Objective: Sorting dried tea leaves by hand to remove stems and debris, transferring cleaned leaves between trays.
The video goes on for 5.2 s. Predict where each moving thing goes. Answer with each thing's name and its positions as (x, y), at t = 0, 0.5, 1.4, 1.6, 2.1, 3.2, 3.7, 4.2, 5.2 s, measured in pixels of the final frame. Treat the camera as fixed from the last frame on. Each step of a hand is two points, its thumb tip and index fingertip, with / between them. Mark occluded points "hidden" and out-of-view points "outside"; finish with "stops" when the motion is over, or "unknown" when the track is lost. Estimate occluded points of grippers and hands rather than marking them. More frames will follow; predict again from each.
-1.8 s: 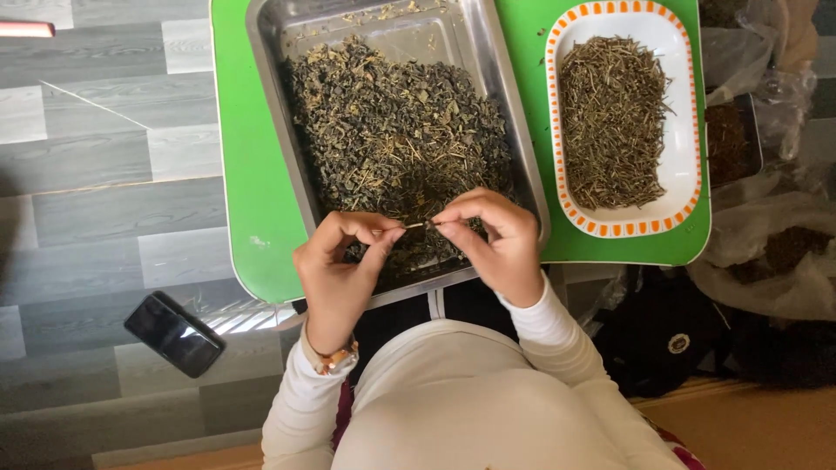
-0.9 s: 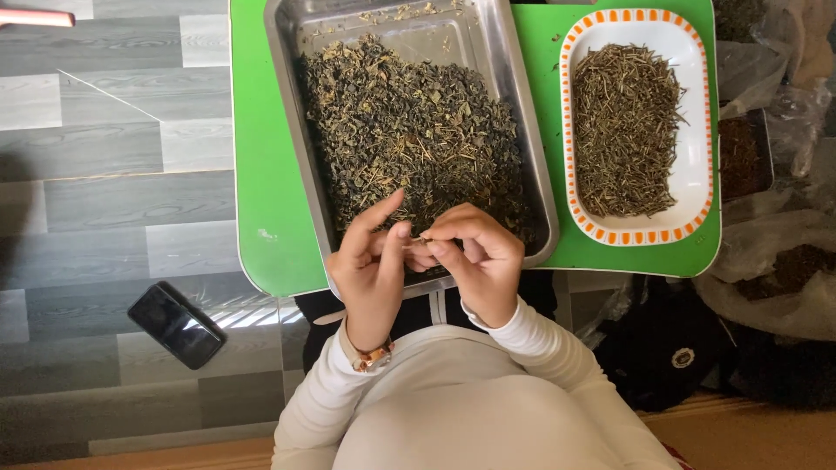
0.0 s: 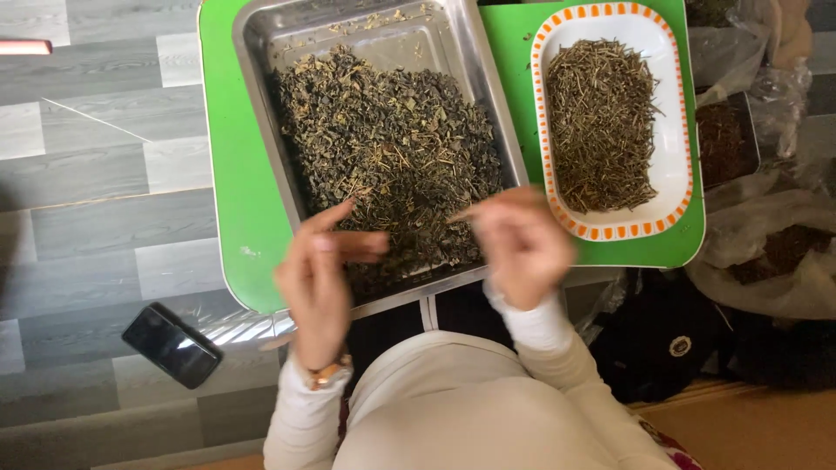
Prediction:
short brown tea stem: hidden hidden hidden hidden (431, 205) (398, 231) hidden hidden hidden
left hand: (313, 237)/(347, 205) (303, 211)/(278, 175) (383, 251)/(376, 234) (384, 242)/(377, 237) (394, 236)/(391, 224) (393, 231)/(381, 225) (402, 254)/(401, 239) (387, 244)/(387, 239) (402, 248)/(394, 230)
right hand: (484, 209)/(477, 213) (619, 160)/(626, 146) (428, 216)/(422, 211) (425, 212)/(419, 212) (440, 202)/(435, 197) (406, 226)/(401, 226) (594, 163)/(620, 140) (437, 226)/(434, 221) (439, 248)/(430, 254)

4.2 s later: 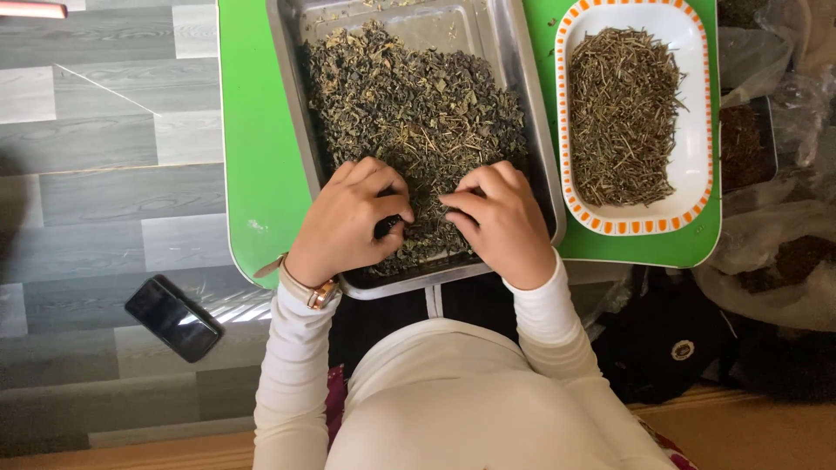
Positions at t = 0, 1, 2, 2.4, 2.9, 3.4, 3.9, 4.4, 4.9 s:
short brown tea stem: hidden (423, 226) (415, 215) (495, 180) hidden hidden hidden hidden hidden
left hand: (399, 226)/(399, 220) (414, 230)/(407, 211) (406, 214)/(401, 206) (407, 232)/(405, 220) (415, 214)/(406, 209) (406, 230)/(400, 219) (405, 217)/(399, 212) (397, 208)/(397, 206) (402, 209)/(400, 205)
right hand: (450, 211)/(447, 205) (453, 231)/(444, 236) (420, 215)/(422, 214) (501, 172)/(502, 174) (548, 163)/(560, 154) (435, 206)/(436, 206) (445, 191)/(446, 192) (433, 200)/(430, 202) (467, 188)/(463, 172)

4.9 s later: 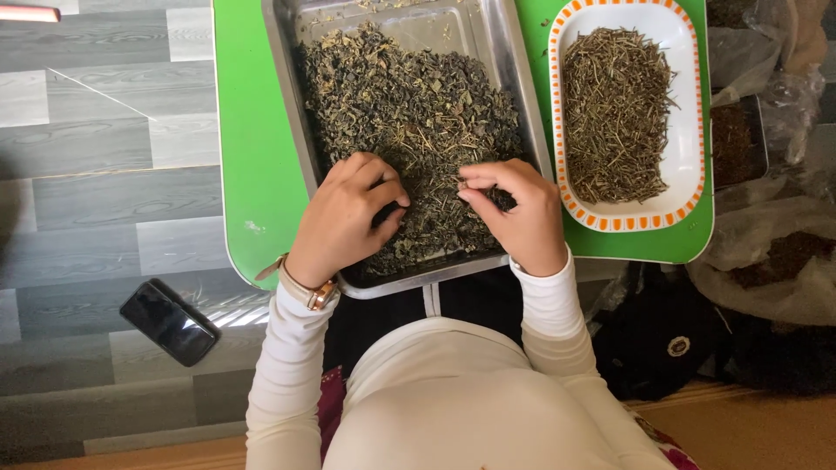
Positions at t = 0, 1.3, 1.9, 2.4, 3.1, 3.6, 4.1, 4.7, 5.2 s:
short brown tea stem: (458, 179) (497, 151) hidden hidden hidden hidden hidden hidden hidden
short brown tea stem: hidden hidden hidden hidden hidden (420, 135) (428, 161) (450, 183) (536, 171)
left hand: (399, 209)/(398, 205) (400, 208)/(400, 206) (402, 208)/(399, 204) (385, 192)/(385, 189) (403, 141)/(403, 141) (409, 129)/(419, 137) (417, 161)/(421, 165) (451, 181)/(450, 185) (369, 200)/(370, 201)
right hand: (464, 187)/(459, 171) (505, 150)/(500, 144) (474, 157)/(468, 152) (487, 175)/(481, 174) (469, 181)/(462, 163) (444, 198)/(450, 206) (456, 180)/(451, 182) (461, 181)/(457, 179) (544, 163)/(537, 168)

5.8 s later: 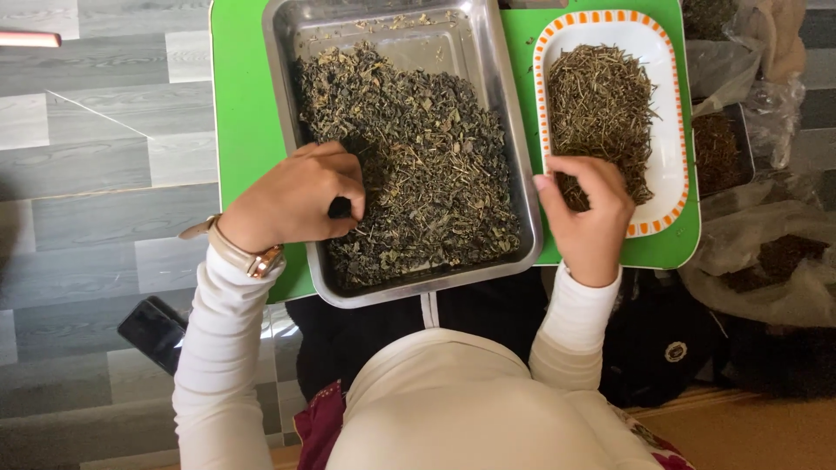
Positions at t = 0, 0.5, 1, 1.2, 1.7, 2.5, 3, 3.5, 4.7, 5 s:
short brown tea stem: hidden hidden (443, 205) (456, 194) hidden hidden hidden hidden hidden hidden
short brown tea stem: hidden hidden hidden hidden hidden (421, 157) (440, 169) (435, 183) hidden hidden
left hand: (355, 230)/(356, 223) (375, 218)/(377, 213) (436, 209)/(440, 207) (417, 190)/(424, 188) (408, 157)/(424, 147) (418, 152)/(410, 153) (429, 174)/(422, 161) (434, 192)/(437, 165) (402, 183)/(403, 174) (404, 174)/(396, 165)
right hand: (540, 176)/(547, 162) (511, 180)/(510, 172) (448, 205)/(449, 205) (465, 192)/(460, 191) (581, 149)/(610, 124) (434, 174)/(429, 161) (458, 171)/(457, 173) (445, 180)/(441, 182) (452, 181)/(449, 170) (429, 198)/(422, 189)

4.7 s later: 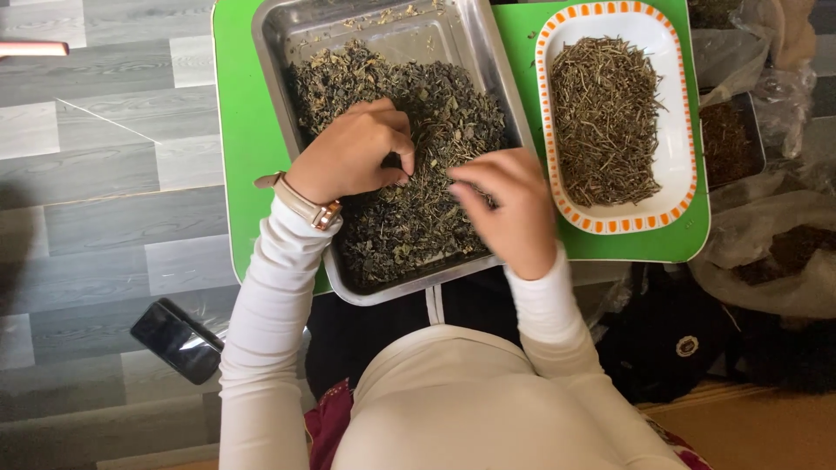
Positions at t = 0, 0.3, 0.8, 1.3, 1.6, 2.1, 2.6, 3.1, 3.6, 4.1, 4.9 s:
short brown tea stem: hidden (414, 170) (439, 182) (437, 196) hidden hidden hidden hidden hidden hidden hidden
short brown tea stem: hidden hidden hidden hidden hidden hidden (433, 172) (447, 192) (459, 179) hidden hidden
left hand: (405, 182)/(406, 174) (407, 174)/(399, 165) (434, 182)/(429, 180) (407, 167)/(404, 162) (414, 178)/(412, 168) (417, 174)/(410, 170) (419, 173)/(414, 170) (444, 197)/(444, 193) (445, 188)/(443, 182) (425, 196)/(426, 187) (417, 173)/(421, 166)
right hand: (456, 180)/(451, 169) (433, 197)/(425, 188) (454, 185)/(450, 184) (445, 193)/(442, 196) (438, 204)/(437, 202) (449, 188)/(446, 187) (457, 183)/(440, 179) (455, 188)/(453, 185) (468, 176)/(466, 175) (567, 143)/(578, 126) (474, 176)/(475, 157)

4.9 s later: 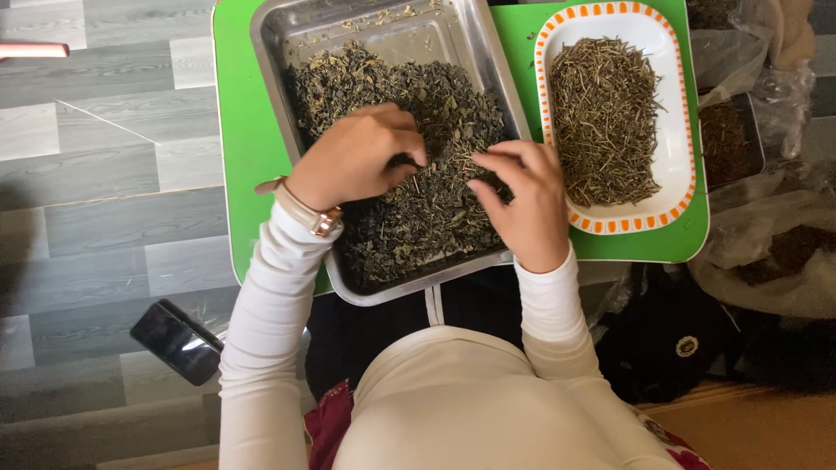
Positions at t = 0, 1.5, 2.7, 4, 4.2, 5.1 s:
left hand: (417, 173)/(421, 166) (429, 182)/(426, 176) (381, 191)/(377, 99) (430, 206)/(443, 183) (435, 210)/(447, 184) (429, 188)/(435, 181)
right hand: (474, 176)/(475, 158) (444, 195)/(439, 182) (507, 187)/(527, 146) (475, 197)/(469, 190) (466, 201)/(462, 187) (462, 186)/(455, 184)

